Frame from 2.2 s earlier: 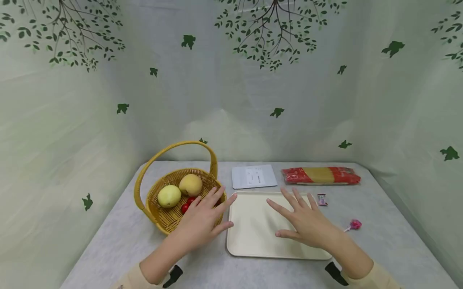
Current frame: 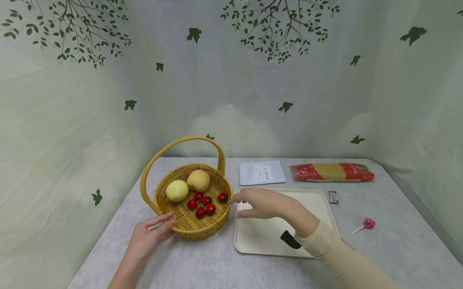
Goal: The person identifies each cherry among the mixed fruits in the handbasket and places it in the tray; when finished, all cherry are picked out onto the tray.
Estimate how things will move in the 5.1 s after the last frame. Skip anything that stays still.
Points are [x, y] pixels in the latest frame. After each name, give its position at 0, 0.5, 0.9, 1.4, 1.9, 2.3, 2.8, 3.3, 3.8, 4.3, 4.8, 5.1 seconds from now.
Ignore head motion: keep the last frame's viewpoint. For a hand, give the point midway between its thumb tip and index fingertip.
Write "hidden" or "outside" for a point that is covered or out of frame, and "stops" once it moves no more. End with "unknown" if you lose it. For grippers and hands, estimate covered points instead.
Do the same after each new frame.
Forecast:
red cherry: [222, 197] hidden hidden hidden hidden hidden hidden [216, 185] [238, 180] [249, 189] [253, 196] [250, 197]
right hand: [226, 211] [204, 201] [201, 200] [202, 202] [202, 204] [204, 203] [205, 198] [209, 189] [228, 185] [241, 191] [245, 199] [243, 199]

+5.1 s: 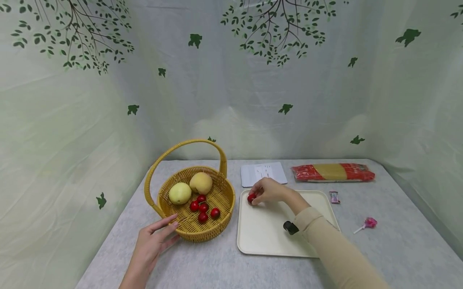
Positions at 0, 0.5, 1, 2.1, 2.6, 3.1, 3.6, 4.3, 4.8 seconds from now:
right hand: [245, 201] [243, 201] [243, 199] [206, 191] [198, 205] [200, 210] [198, 217] [198, 222] [199, 222]

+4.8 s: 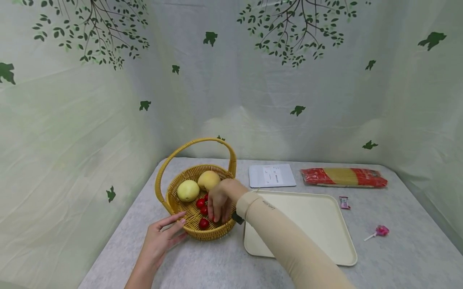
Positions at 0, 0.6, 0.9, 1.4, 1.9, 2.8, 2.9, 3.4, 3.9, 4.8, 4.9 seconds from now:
red cherry: hidden [220, 208] [225, 201] [239, 191] [261, 189] [272, 199] stops
right hand: [208, 220] [213, 208] [218, 203] [232, 193] [253, 190] [264, 200] [264, 200] [265, 202] [266, 201] [219, 183] [210, 185]

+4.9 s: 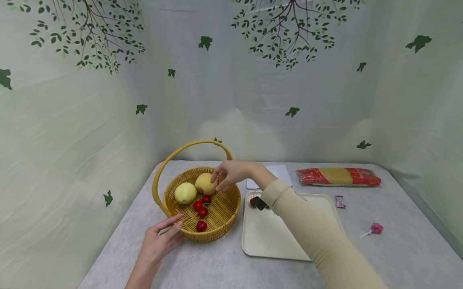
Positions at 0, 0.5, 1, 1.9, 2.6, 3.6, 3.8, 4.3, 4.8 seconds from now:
red cherry: [206, 199] hidden hidden hidden hidden [208, 203] [210, 199] [225, 184] [251, 179]
right hand: [208, 186] [191, 197] [193, 199] [200, 202] [201, 208] [202, 205] [204, 201] [216, 188] [241, 183]

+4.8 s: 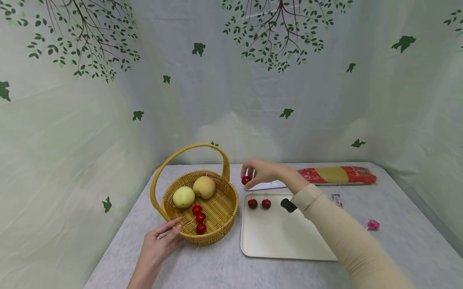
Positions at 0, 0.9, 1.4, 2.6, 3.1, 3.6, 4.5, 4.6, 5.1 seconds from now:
red cherry: [247, 181] [283, 197] [281, 202] stops
right hand: [237, 185] [273, 200] [270, 205] [273, 205] [261, 192] [216, 190] [188, 201] [187, 203] [189, 208]

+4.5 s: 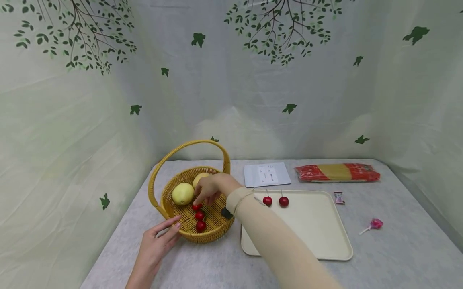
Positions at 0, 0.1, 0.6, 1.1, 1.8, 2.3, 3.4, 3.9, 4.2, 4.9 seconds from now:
red cherry: [196, 206] [196, 206] [196, 208] [197, 209] [200, 210] [202, 207] hidden [227, 196] [234, 195] [262, 194]
right hand: [188, 199] [187, 200] [188, 206] [185, 211] [187, 209] [189, 209] [208, 202] [219, 201] [227, 200] [252, 198]

